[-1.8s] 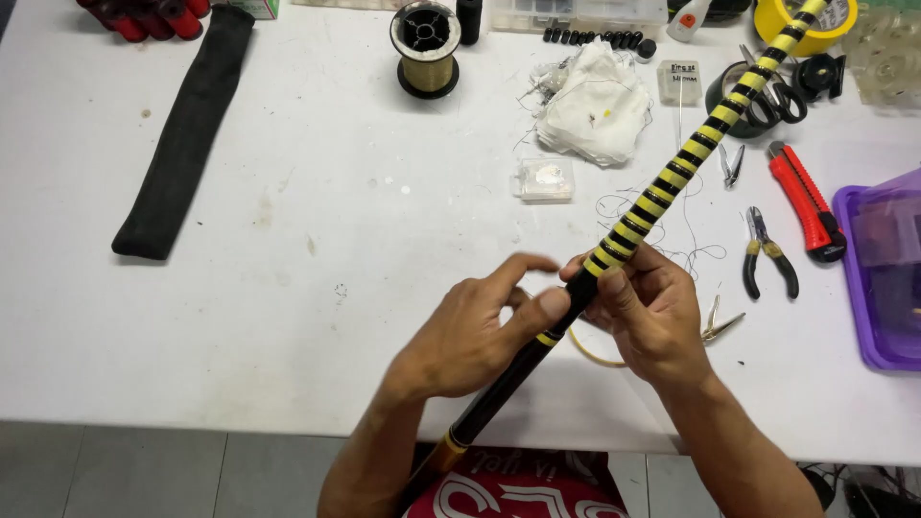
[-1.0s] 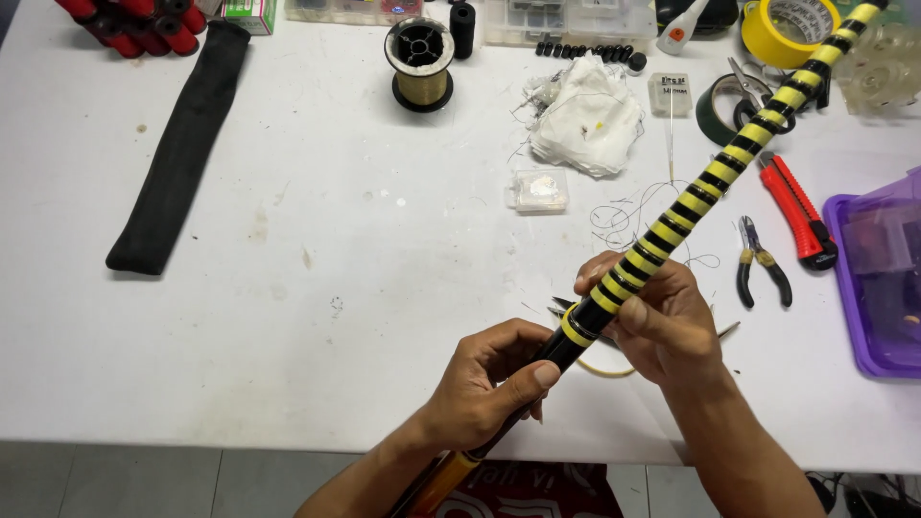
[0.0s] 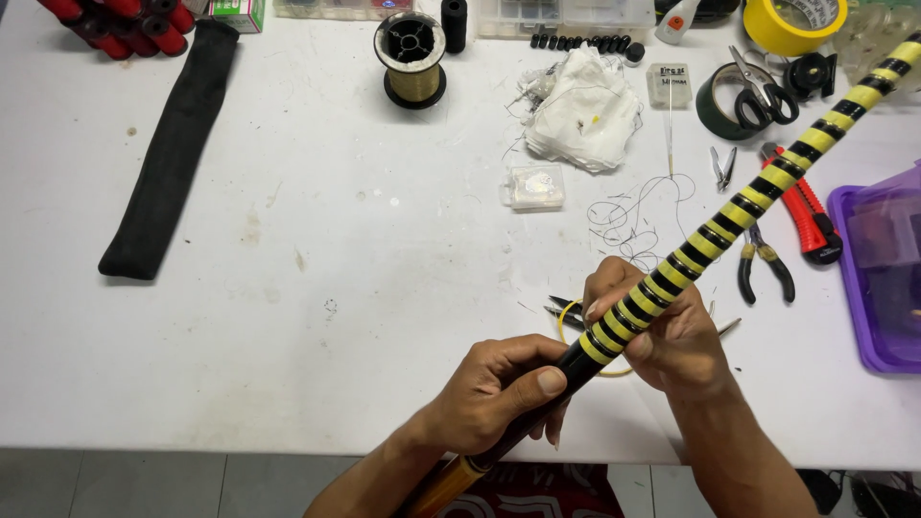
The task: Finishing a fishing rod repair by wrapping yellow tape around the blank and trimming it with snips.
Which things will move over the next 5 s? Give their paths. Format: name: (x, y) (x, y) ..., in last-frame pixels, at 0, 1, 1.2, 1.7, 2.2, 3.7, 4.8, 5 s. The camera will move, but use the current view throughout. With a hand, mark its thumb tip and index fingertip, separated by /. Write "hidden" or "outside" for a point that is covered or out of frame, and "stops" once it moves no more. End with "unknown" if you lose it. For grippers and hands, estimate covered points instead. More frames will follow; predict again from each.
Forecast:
black and yellow striped fishing rod: (609, 334) (601, 315) (630, 278) (561, 223) (539, 230) (551, 257) stops
thin yellow tape roll: (599, 338) (599, 338) (599, 338) (599, 338) (615, 314) (592, 301) (603, 304) (635, 327)
left hand: (557, 379)/(582, 372) (578, 373)/(556, 345) (571, 375)/(553, 347) (554, 263)/(558, 257) (523, 267)/(558, 262) (521, 268)/(551, 306) (531, 272)/(546, 318) (525, 272)/(541, 327)
right hand: (631, 341)/(596, 314) (615, 324)/(596, 304) (642, 287)/(624, 261) (586, 235)/(575, 200) (600, 340)/(606, 330) (601, 308)/(595, 310) (616, 333)/(617, 342) (683, 398)/(660, 364)

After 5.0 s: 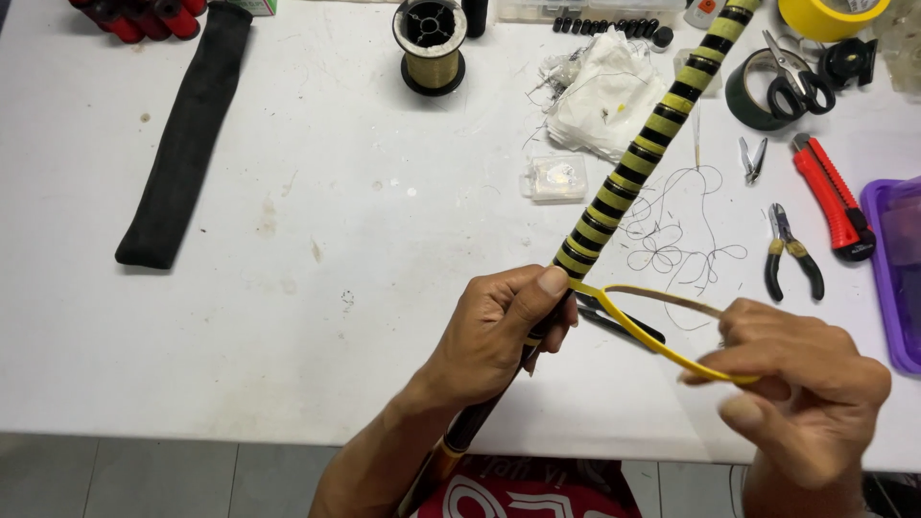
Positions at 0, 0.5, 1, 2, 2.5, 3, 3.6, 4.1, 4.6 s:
black and yellow striped fishing rod: (577, 256) (591, 276) (575, 259) (545, 262) (557, 270) (570, 274) (525, 250) (535, 254) (583, 271)
thin yellow tape roll: (679, 332) (675, 304) (677, 308) (614, 283) (601, 302) (589, 291) (575, 277) (608, 305) (635, 348)
black thread snips: (619, 319) (619, 319) (619, 319) (619, 323) (687, 297) (619, 290) (626, 329) (624, 340) (624, 340)
left hand: (558, 271)/(572, 327) (567, 285)/(580, 348) (580, 285)/(579, 292) (572, 287)/(569, 295) (583, 299)/(576, 301) (592, 306)/(563, 321) (556, 282)/(549, 279) (561, 282)/(548, 245) (530, 258)/(567, 241)
right hand: (725, 405)/(696, 367) (665, 308)/(668, 322) (691, 332)/(669, 325) (608, 335)/(622, 311) (668, 317)/(685, 276) (597, 304)/(664, 289) (602, 338)/(614, 308) (614, 342)/(598, 331) (577, 319)/(552, 279)

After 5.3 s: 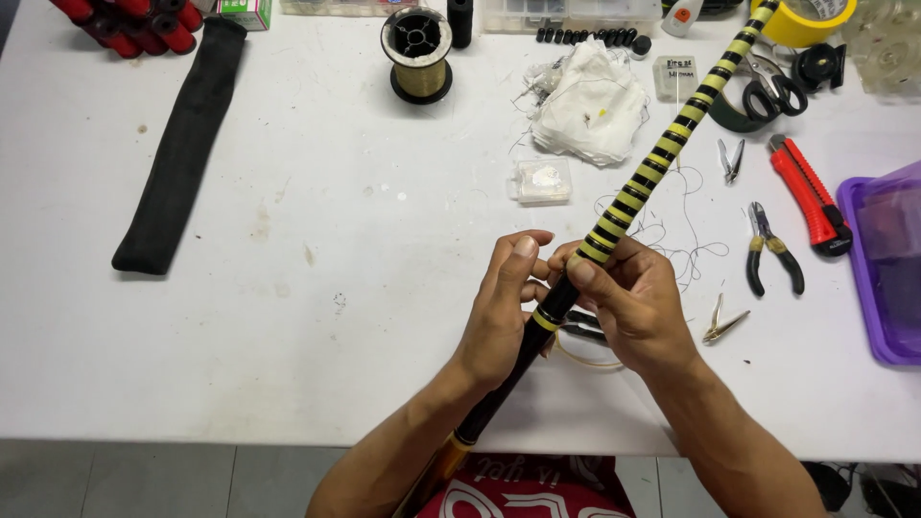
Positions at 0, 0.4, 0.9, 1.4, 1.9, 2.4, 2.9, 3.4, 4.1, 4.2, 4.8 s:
black and yellow striped fishing rod: (597, 248) (622, 230) (667, 212) (641, 235) (580, 286) (589, 288) (602, 302) (611, 303) (619, 302) stops
left hand: (527, 240)/(552, 238) (523, 269)/(546, 282) (582, 357)/(559, 367) (599, 339)/(569, 351) (581, 333)/(553, 340) (579, 332)/(567, 351) (577, 334)/(594, 358) (598, 342)/(567, 381) (611, 351)/(576, 358) (613, 350)/(584, 351) (616, 348)/(585, 322)
right hand: (570, 261)/(560, 254) (610, 236)/(587, 236) (673, 223)/(637, 221) (648, 251)/(621, 228) (597, 287)/(573, 269) (608, 286)/(579, 271) (622, 304)/(585, 285) (625, 311)/(597, 287) (630, 316)/(603, 291) stops

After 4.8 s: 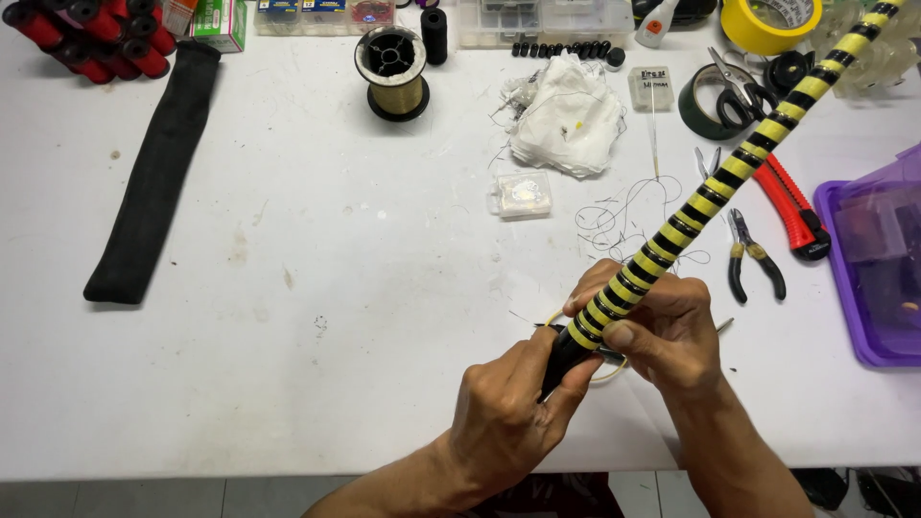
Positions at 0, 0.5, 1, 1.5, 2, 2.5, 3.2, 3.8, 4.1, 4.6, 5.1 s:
black and yellow striped fishing rod: (597, 318) (590, 308) (564, 288) (565, 273) (603, 229) (644, 204) (573, 241) (538, 284) (540, 281) (539, 282) (568, 262)
left hand: (593, 365)/(562, 339) (588, 355)/(570, 329) (533, 308)/(572, 340) (491, 275)/(530, 289) (500, 310)/(514, 308) (520, 409)/(513, 397) (522, 373)/(509, 350) (525, 360)/(521, 330) (525, 358)/(522, 329) (525, 358)/(525, 326) (528, 391)/(501, 380)
right hand: (609, 329)/(582, 304) (605, 315)/(581, 306) (639, 289)/(583, 262) (548, 336)/(536, 289) (581, 274)/(558, 261) (633, 238)/(594, 218) (564, 282)/(537, 258) (547, 298)/(520, 279) (546, 301)/(516, 287) (550, 292)/(518, 281) (581, 272)/(552, 254)

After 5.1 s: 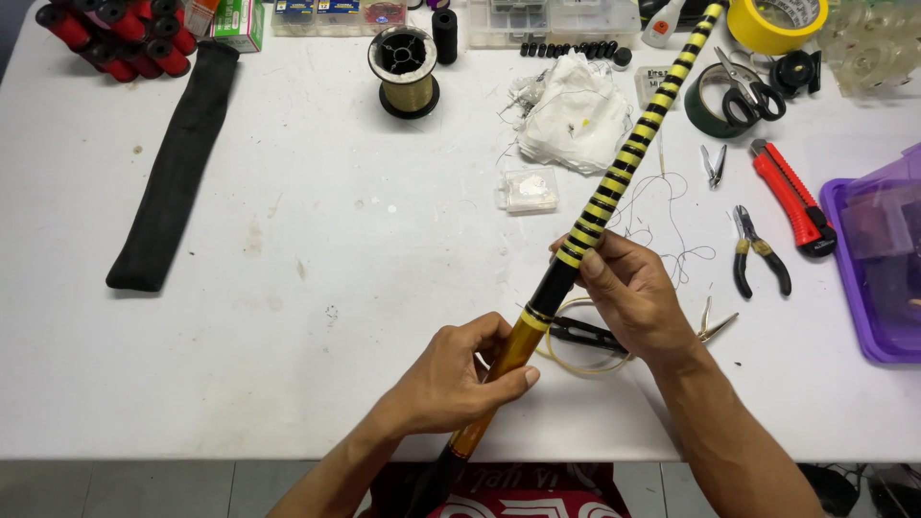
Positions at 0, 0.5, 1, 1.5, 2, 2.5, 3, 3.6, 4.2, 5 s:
black and yellow striped fishing rod: (574, 250) (614, 229) (520, 219) (514, 226) (520, 246) (520, 253) (521, 258) (522, 268) (533, 293) (533, 296)
thin yellow tape roll: (589, 337) (589, 337) (571, 338) (591, 303) (580, 297) (576, 300) (600, 307) (655, 319) (648, 316) (638, 365)
left hand: (534, 375)/(508, 365) (545, 329)/(532, 331) (519, 271)/(522, 270) (514, 275)/(503, 277) (493, 261)/(521, 302) (501, 262)/(518, 311) (509, 266)/(519, 321) (498, 280)/(523, 341) (530, 337)/(504, 346) (533, 360)/(495, 340)
right hand: (587, 261)/(559, 244) (638, 230)/(601, 217) (547, 345)/(556, 322) (591, 331)/(597, 327) (586, 306)/(587, 313) (580, 300)/(579, 309) (579, 306)/(577, 313) (655, 321)/(689, 369) (644, 323)/(671, 367) (648, 402)/(682, 435)

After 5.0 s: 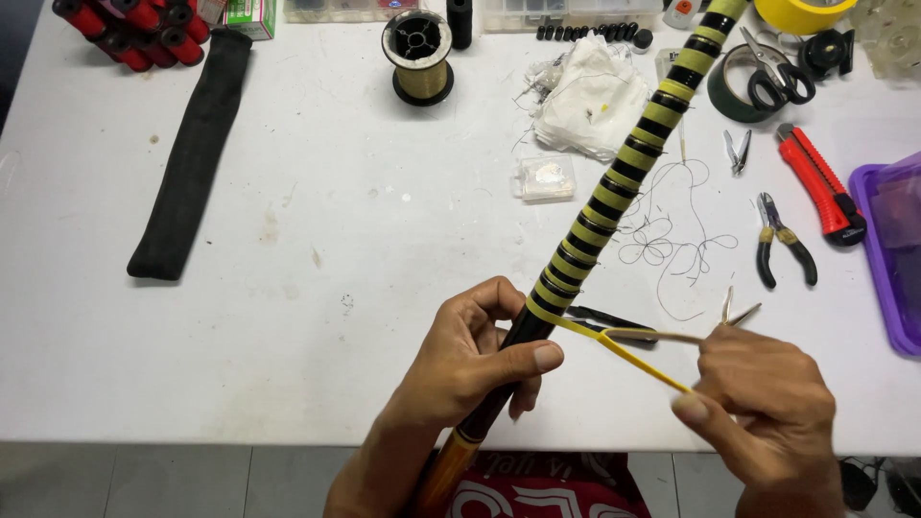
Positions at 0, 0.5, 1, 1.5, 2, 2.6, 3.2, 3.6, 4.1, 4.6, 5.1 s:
black and yellow striped fishing rod: (557, 288) (571, 300) (582, 298) (553, 284) (522, 267) (558, 227) (531, 261) (554, 282) (548, 284) (513, 263) (530, 266)
thin yellow tape roll: (665, 358) (657, 337) (629, 324) (621, 315) (579, 316) (595, 293) (564, 310) (584, 322) (581, 324) (562, 305) (607, 330)
black thread snips: (613, 325) (613, 325) (613, 325) (613, 325) (609, 331) (598, 328) (656, 291) (633, 295) (616, 292) (612, 343) (612, 343)
left hand: (558, 352)/(517, 332) (567, 352)/(551, 338) (574, 327)/(578, 364) (571, 321)/(558, 318) (546, 302)/(546, 306) (586, 268)/(574, 280) (554, 294)/(539, 307) (575, 314)/(562, 328) (569, 312)/(558, 331) (546, 293)/(535, 308) (473, 241)/(532, 244)
right hand: (676, 396)/(710, 429) (667, 351)/(714, 396) (637, 325)/(669, 373) (660, 320)/(598, 310) (591, 334)/(610, 299) (589, 332)/(626, 333) (643, 301)/(651, 282) (612, 313)/(629, 268) (592, 305)/(644, 275) (622, 306)/(618, 275) (597, 367)/(599, 333)

